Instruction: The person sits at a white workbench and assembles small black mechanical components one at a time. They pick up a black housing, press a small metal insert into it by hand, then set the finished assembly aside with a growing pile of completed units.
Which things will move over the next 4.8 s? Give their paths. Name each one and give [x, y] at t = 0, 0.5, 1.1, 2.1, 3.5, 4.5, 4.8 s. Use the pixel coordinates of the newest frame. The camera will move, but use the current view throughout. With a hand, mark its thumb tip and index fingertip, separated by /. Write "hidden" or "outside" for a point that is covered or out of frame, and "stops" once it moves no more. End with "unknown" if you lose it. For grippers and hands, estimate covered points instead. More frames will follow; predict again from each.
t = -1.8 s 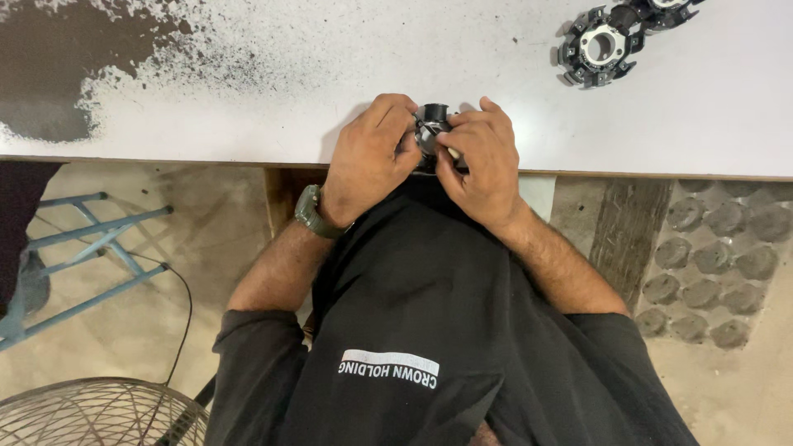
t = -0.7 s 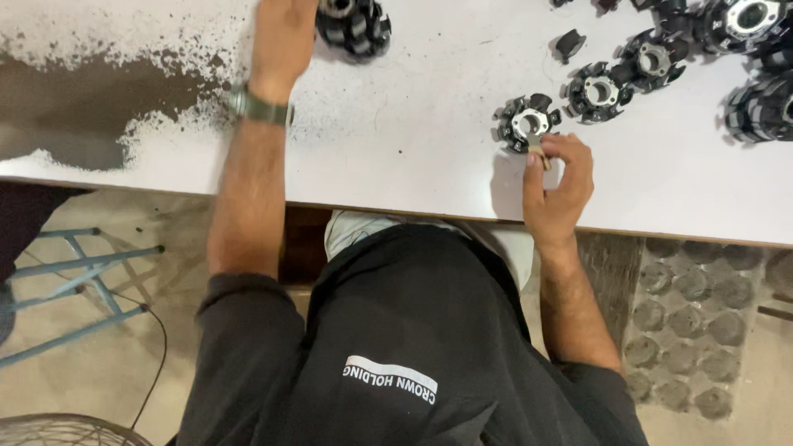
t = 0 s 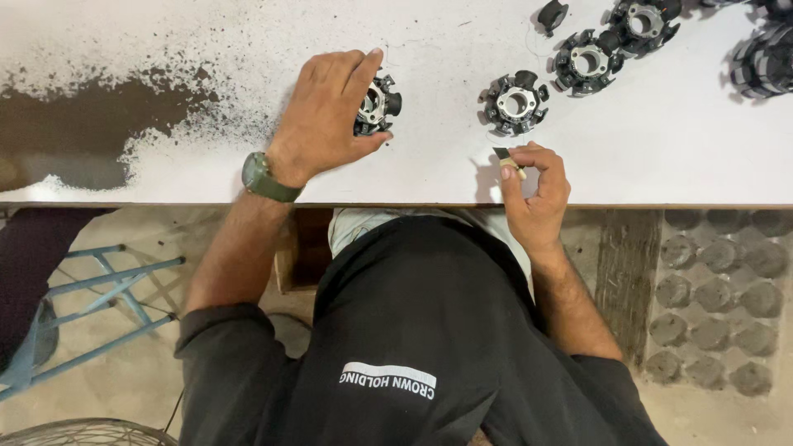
black stator ring with metal hub: [369, 103] [440, 179] [439, 180] [444, 178] [441, 178] [446, 180] [446, 183]
small blade with taped handle: [509, 162] [474, 177] [472, 175] [465, 192] [473, 182] [476, 180] [475, 186]
left hand: [385, 139]/[375, 52] [453, 203]/[432, 172] [423, 202]/[423, 180] [442, 186]/[439, 176] [441, 175]/[436, 153] [430, 173]/[434, 162] [437, 174]/[441, 160]
right hand: [507, 168]/[517, 158] [471, 179]/[481, 167] [463, 170]/[468, 162] [459, 191]/[462, 181] [468, 180]/[470, 173] stops

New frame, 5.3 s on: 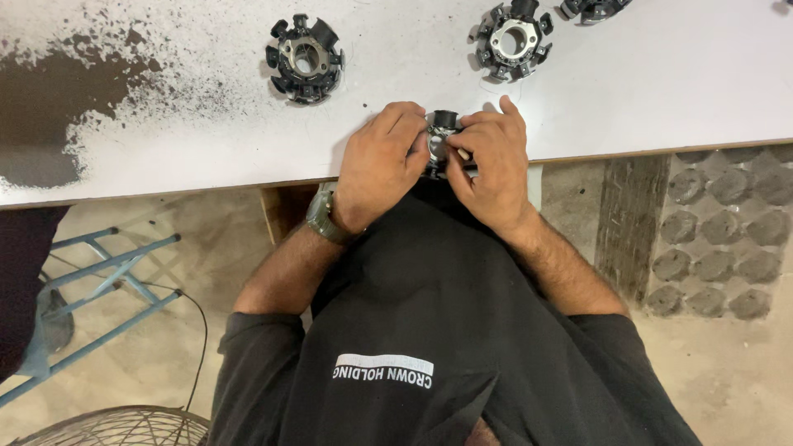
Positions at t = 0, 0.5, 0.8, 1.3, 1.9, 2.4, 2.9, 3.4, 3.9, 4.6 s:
black stator ring with metal hub: [440, 145] [435, 144] [434, 144] [428, 146] [576, 83] [592, 72] stops
black stator ring with metal hub: [305, 57] [305, 57] [305, 57] [305, 57] [353, 89] [421, 133] stops
small blade with taped handle: [462, 152] [462, 155] [463, 155] [458, 157] [591, 90] [463, 134] [462, 141] [451, 147] stops
left hand: [421, 138]/[420, 124] [425, 134]/[421, 122] [419, 140]/[418, 123] [418, 146]/[421, 130] [388, 134]/[352, 29] [427, 141]/[417, 131] [421, 150]/[422, 131] [419, 135]/[416, 122] [425, 132]/[418, 128] [422, 135]/[414, 130]
right hand: [451, 150]/[453, 139] [453, 153]/[455, 145] [454, 151]/[456, 141] [449, 149]/[448, 142] [571, 96]/[587, 86] [454, 132]/[458, 121] [452, 139]/[459, 127] [445, 145]/[447, 134] stops

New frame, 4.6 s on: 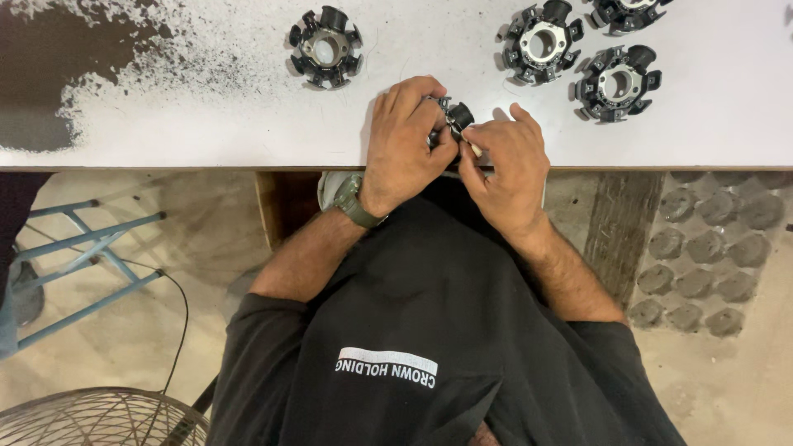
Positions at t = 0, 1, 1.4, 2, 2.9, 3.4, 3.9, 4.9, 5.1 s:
black stator ring with metal hub: [442, 130] [444, 137] [442, 137] [446, 143] [518, 126] [588, 88] stops
black stator ring with metal hub: [325, 48] [325, 48] [325, 48] [325, 48] [325, 48] [410, 120] stops
small blade with taped handle: [473, 147] [482, 141] [481, 138] [469, 153] [543, 140] [577, 111] [447, 133] [445, 134] [440, 130]
left hand: [441, 133]/[435, 128] [435, 129]/[436, 107] [427, 130]/[432, 119] [431, 135]/[435, 122] [376, 75]/[318, 22] [431, 151]/[422, 91] [410, 121]/[404, 110] [412, 118]/[407, 114] [413, 119]/[407, 117]
right hand: [465, 143]/[469, 133] [472, 138]/[478, 129] [470, 138]/[476, 128] [460, 148]/[464, 138] [531, 130]/[539, 124] [564, 113]/[579, 106] [440, 130]/[441, 120] [437, 130]/[438, 122] [437, 129]/[435, 117]

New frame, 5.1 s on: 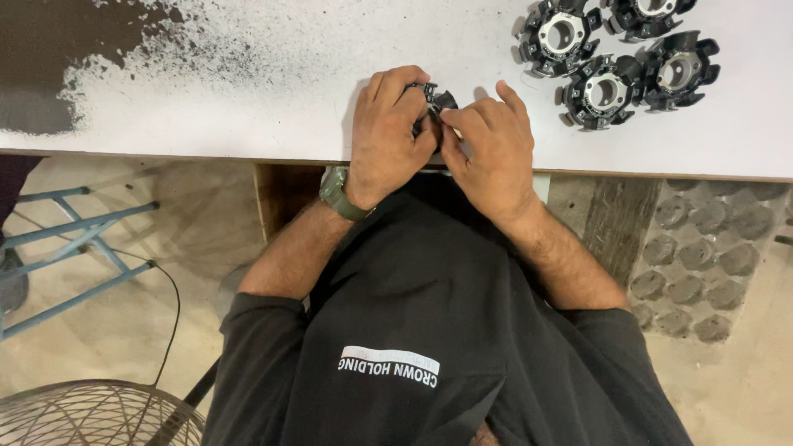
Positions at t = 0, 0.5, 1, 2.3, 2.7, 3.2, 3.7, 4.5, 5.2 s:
black stator ring with metal hub: [425, 116] [427, 120] [427, 125] [445, 130] [447, 131] [449, 131] [445, 139] [442, 139] [438, 138]
small blade with taped handle: [454, 130] [453, 129] [459, 133] [482, 129] [484, 129] [485, 124] [480, 137] [464, 145] [459, 145]
left hand: [425, 117]/[420, 115] [428, 121]/[424, 115] [432, 124]/[429, 117] [439, 129]/[430, 109] [436, 122]/[432, 105] [434, 124]/[439, 113] [429, 129]/[433, 114] [426, 122]/[427, 108] [419, 135]/[421, 118]
right hand: [449, 128]/[449, 117] [452, 130]/[450, 119] [454, 136]/[454, 127] [472, 127]/[480, 119] [473, 126]/[481, 118] [476, 123]/[480, 113] [471, 132]/[478, 122] [455, 143]/[458, 132] [447, 137]/[451, 130]

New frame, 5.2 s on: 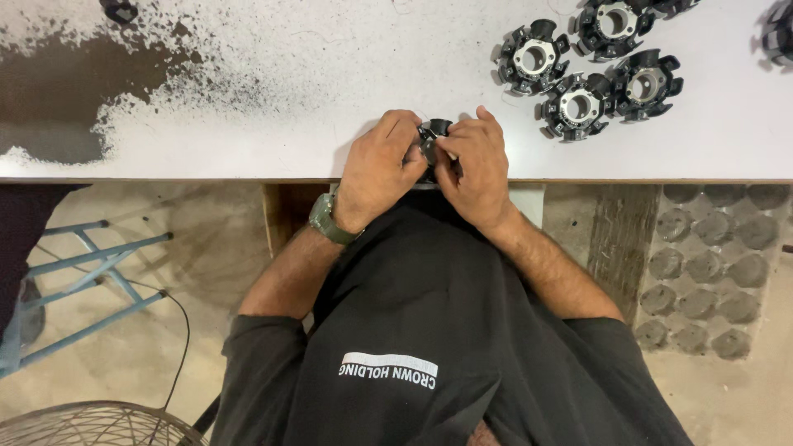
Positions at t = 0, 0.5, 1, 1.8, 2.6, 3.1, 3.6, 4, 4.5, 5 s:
black stator ring with metal hub: [534, 58] [534, 58] [534, 58] [551, 56] [597, 71] outside outside hidden hidden hidden
black stator ring with metal hub: [672, 1] [672, 1] [672, 1] [672, 1] outside outside hidden hidden hidden hidden
black stator ring with metal hub: [579, 107] [579, 107] [579, 107] [667, 79] hidden hidden hidden hidden hidden hidden
black stator ring with metal hub: [431, 150] [432, 150] [439, 151] [559, 47] [604, 63] outside outside hidden hidden hidden
small blade with taped handle: [451, 156] [450, 161] [493, 147] [503, 135] [503, 135] [503, 135] [503, 135] [500, 121] [367, 23] [558, 100]
small black bobbin: [120, 10] [120, 10] [120, 10] [120, 10] [120, 10] [120, 10] [120, 10] outside hidden hidden
small black bobbin: hidden hidden hidden outside outside outside outside outside outside [428, 27]
left hand: [414, 148]/[415, 133] [414, 148]/[414, 138] [440, 159]/[423, 112] [555, 93]/[581, 7] [587, 108]/[638, 25] [764, 163]/outside [541, 56]/[549, 33] outside outside [426, 80]/[439, 48]
right hand: [440, 150]/[443, 142] [439, 154]/[442, 147] [482, 152]/[486, 143] [606, 112]/[657, 87] outside outside outside [498, 129]/[507, 106] [350, 40]/[357, 13] [546, 109]/[551, 108]

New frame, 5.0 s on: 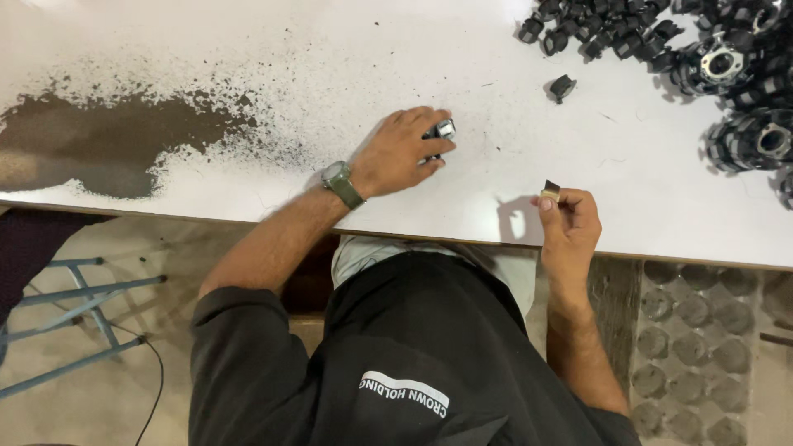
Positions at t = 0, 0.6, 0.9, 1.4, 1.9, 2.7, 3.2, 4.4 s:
small blade with taped handle: [550, 193] [513, 217] [498, 218] [488, 208] [502, 212] [484, 256] [483, 257] [495, 211]
small black bobbin: hidden [417, 186] [428, 207] [455, 221] [460, 225] [463, 227] [462, 228] [461, 221]
small black bobbin: [444, 128] [502, 161] stops
left hand: [439, 167]/[452, 144] [437, 203]/[426, 176] [440, 213]/[443, 195] [442, 226]/[469, 201] [456, 236]/[458, 227] [457, 236]/[459, 232] [457, 232]/[456, 227] [457, 224]/[457, 214]
right hand: [540, 199]/[544, 198] [509, 227]/[527, 216] [500, 234]/[498, 224] [461, 234]/[480, 218] [474, 238]/[491, 226] [473, 246]/[479, 241] [473, 246]/[479, 244] [470, 235]/[483, 214]

